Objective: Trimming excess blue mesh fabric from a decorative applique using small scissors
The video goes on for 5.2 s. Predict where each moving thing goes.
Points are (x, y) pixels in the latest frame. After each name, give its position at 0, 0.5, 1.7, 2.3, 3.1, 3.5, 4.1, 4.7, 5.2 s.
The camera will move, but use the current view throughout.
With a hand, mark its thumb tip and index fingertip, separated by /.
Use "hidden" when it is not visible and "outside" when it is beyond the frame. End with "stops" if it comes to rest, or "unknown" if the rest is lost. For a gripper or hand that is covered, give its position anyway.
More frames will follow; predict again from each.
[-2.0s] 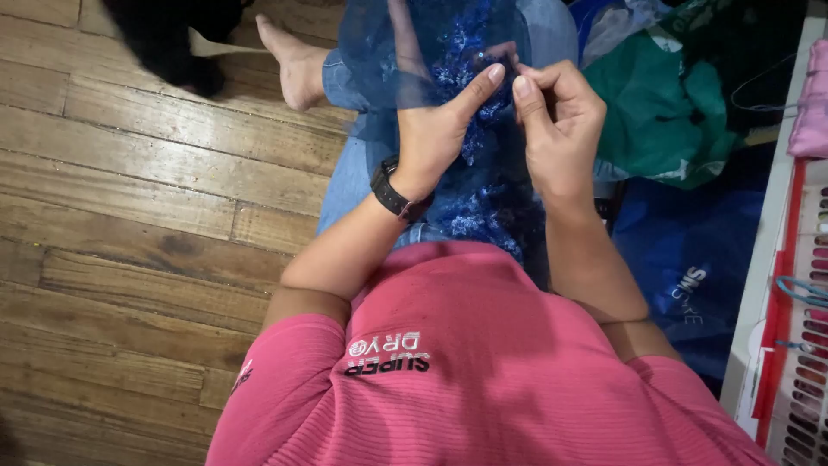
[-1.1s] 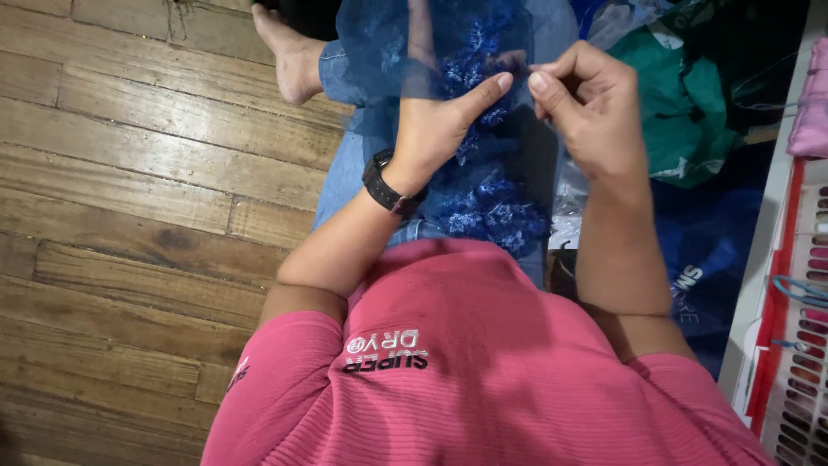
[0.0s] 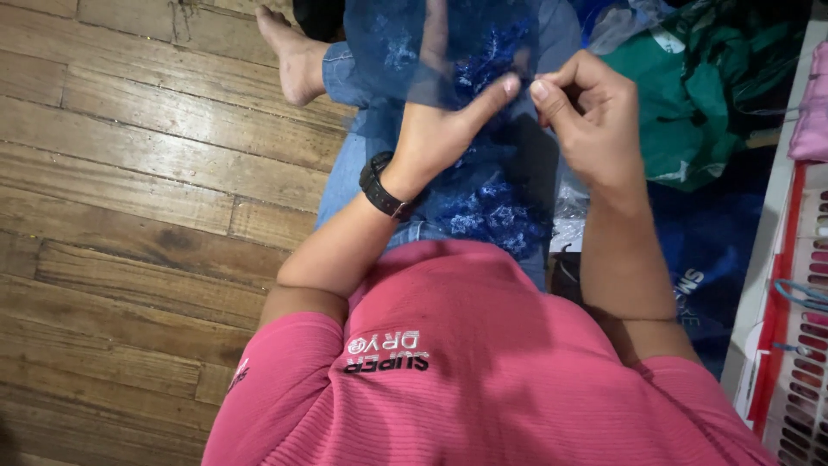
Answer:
blue mesh fabric with sequined applique: (466, 91) (480, 91) (475, 81) (484, 91) (481, 87) (485, 86) (484, 78) (478, 79) (466, 79)
small black scissors: (536, 80) (534, 78) (557, 67) (575, 102) (567, 85) (560, 80) (563, 69) (566, 63) (585, 90)
left hand: (510, 83)/outside (503, 63)/outside (483, 97)/(482, 32) (515, 37)/outside (539, 61)/outside (543, 61)/outside (548, 50)/outside (541, 61)/outside (513, 46)/(517, 35)
right hand: (533, 81)/(543, 97) (533, 79)/(538, 97) (554, 67)/(559, 72) (556, 95)/(562, 106) (569, 95)/(571, 100) (565, 93)/(566, 100) (563, 80)/(560, 92) (570, 76)/(563, 96) (579, 87)/(583, 96)

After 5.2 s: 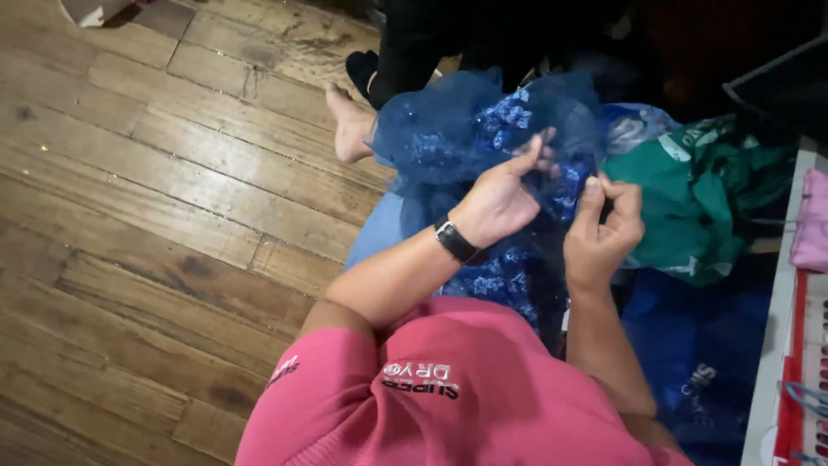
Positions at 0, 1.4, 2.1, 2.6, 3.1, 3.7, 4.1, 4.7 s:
blue mesh fabric with sequined applique: (498, 162) (510, 184) (510, 182) (513, 179) stops
small black scissors: (600, 184) (617, 197) (607, 189) (605, 181) (604, 179) (609, 183) (609, 191) (609, 193)
left hand: (540, 142)/(545, 134) (574, 208)/(596, 175) (597, 171)/(565, 115) (594, 168)/(515, 102) (593, 169)/(517, 102) (595, 177)/(579, 137) (594, 182)/(555, 113) (595, 176)/(585, 141)
right hand: (595, 181)/(598, 189) (616, 207)/(615, 211) (607, 195)/(601, 205) (601, 186)/(594, 198) (603, 183)/(598, 207) (611, 185)/(611, 211) (614, 195)/(619, 214) (615, 197)/(619, 206)

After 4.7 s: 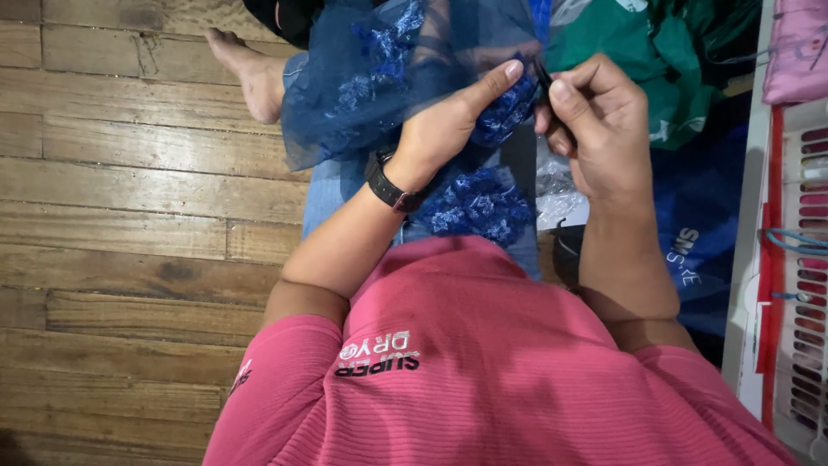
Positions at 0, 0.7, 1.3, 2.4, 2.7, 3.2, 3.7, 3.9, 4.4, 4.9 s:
blue mesh fabric with sequined applique: (433, 97) (437, 95) (443, 97) (444, 101) (443, 102) (441, 101) (444, 102) (442, 103) (444, 107) (397, 119)
small black scissors: (545, 80) (542, 90) (535, 82) (546, 75) (547, 79) (544, 85) (541, 87) (538, 87) (564, 92) (673, 20)
left hand: (519, 64)/(498, 20) (500, 60)/(503, 44) (512, 60)/(502, 27) (520, 78)/(473, 6) (521, 83)/(483, 10) (520, 89)/(492, 22) (524, 91)/(488, 20) (523, 91)/(489, 25) (515, 97)/(514, 98) (450, 47)/(463, 14)
right hand: (552, 83)/(560, 93) (536, 100)/(538, 84) (535, 88)/(537, 97) (544, 79)/(551, 90) (549, 81)/(558, 91) (545, 87)/(555, 97) (541, 90)/(551, 99) (539, 89)/(550, 101) (565, 82)/(567, 97) (622, 20)/outside

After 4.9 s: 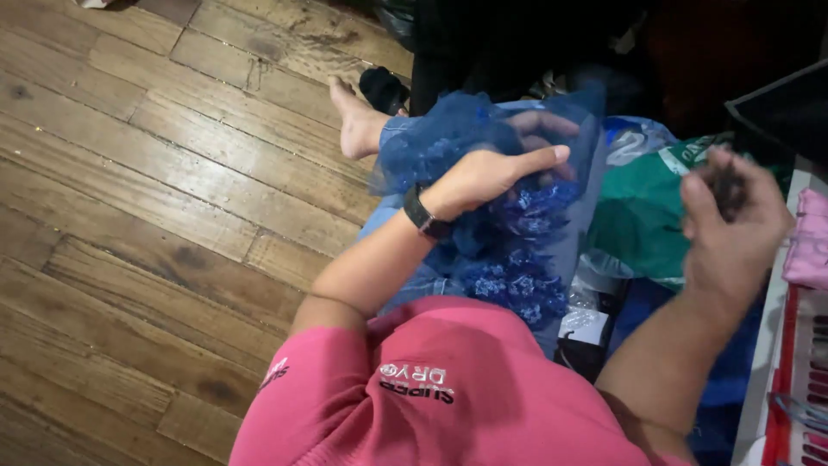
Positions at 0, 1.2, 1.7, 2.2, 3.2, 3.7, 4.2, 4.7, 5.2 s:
blue mesh fabric with sequined applique: (498, 188) (529, 161) (518, 173) (528, 180) (514, 167) (501, 153) (504, 152) (482, 168) (496, 175)
small black scissors: (727, 188) (652, 152) (618, 188) (632, 221) (606, 182) (599, 190) (599, 191) (546, 189) (618, 193)
left hand: (565, 151)/(575, 133) (463, 128)/(481, 132) (522, 149)/(530, 147) (548, 161)/(560, 156) (539, 153)/(538, 155) (543, 139)/(539, 135) (554, 150)/(550, 152) (522, 166)/(518, 161) (537, 149)/(539, 142)
right hand: (687, 175)/(715, 154) (611, 137)/(631, 128) (591, 168)/(619, 158) (608, 190)/(615, 189) (579, 162)/(589, 177) (578, 160)/(590, 173) (581, 163)/(590, 176) (537, 168)/(539, 177) (592, 173)/(617, 161)

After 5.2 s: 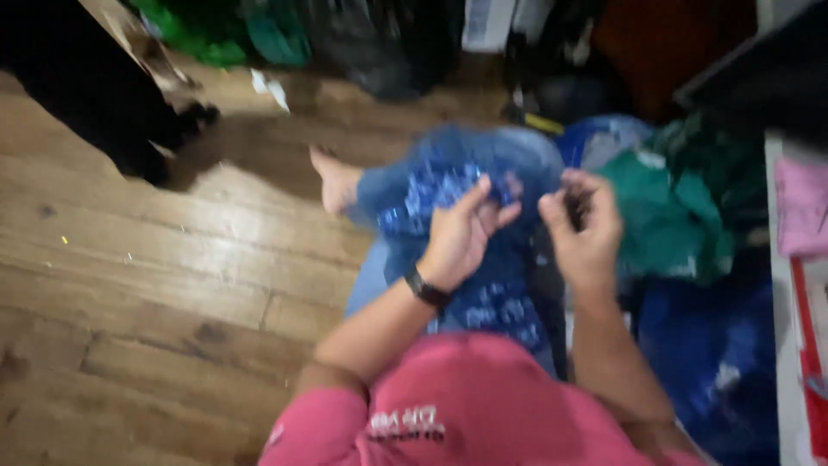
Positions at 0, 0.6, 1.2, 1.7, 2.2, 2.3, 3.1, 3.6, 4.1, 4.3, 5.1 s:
blue mesh fabric with sequined applique: (459, 214) (469, 208) (471, 209) (469, 206) (477, 212) (476, 212) (476, 217) (475, 217) (472, 217) stops
small black scissors: (576, 210) (570, 217) (603, 220) (560, 250) (544, 240) (544, 238) (542, 219) stops
left hand: (491, 183)/(492, 175) (486, 174)/(519, 176) (493, 176)/(526, 180) (514, 189)/(533, 184) (524, 197)/(539, 191) (524, 198)/(540, 192) (521, 206)/(535, 193) (520, 208)/(533, 194) (519, 211)/(531, 197) (519, 212)/(531, 199) (525, 206)/(525, 202)
right hand: (546, 196)/(567, 179) (562, 201)/(559, 201) (589, 210)/(581, 189) (527, 251)/(540, 213) (550, 240)/(544, 233) (551, 237)/(546, 235) (546, 223)/(552, 234) (545, 223)/(551, 232) (543, 219)/(549, 229) (545, 219)/(550, 228) (548, 215)/(549, 219)

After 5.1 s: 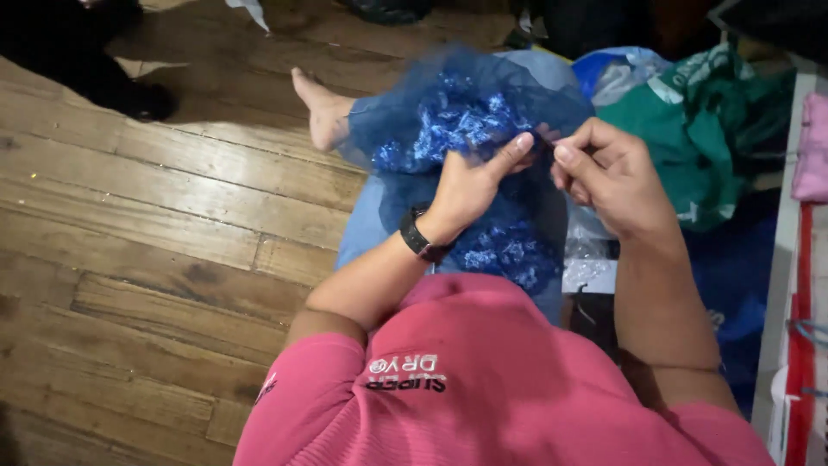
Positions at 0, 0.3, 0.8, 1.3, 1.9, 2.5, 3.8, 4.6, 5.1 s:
blue mesh fabric with sequined applique: (472, 145) (467, 149) (474, 136) (499, 157) (503, 167) (503, 162) (490, 159) stops
small black scissors: (554, 145) (550, 145) (552, 147) (583, 161) (570, 172) (590, 169) (593, 174) (588, 159) (588, 160)
left hand: (536, 136)/(536, 132) (534, 135)/(534, 131) (480, 114)/(471, 102) (453, 115)/(452, 88) (509, 117)/(555, 128) (575, 166)/(579, 109) (578, 165)/(555, 97) (573, 162)/(545, 94) (571, 160)/(543, 93)
right hand: (560, 147)/(561, 152) (558, 144)/(560, 148) (555, 150)/(562, 162) (582, 165)/(591, 178) (574, 179)/(593, 191) (590, 177)/(614, 189) (584, 175)/(597, 165) (588, 170)/(588, 169) (592, 167)/(592, 172)

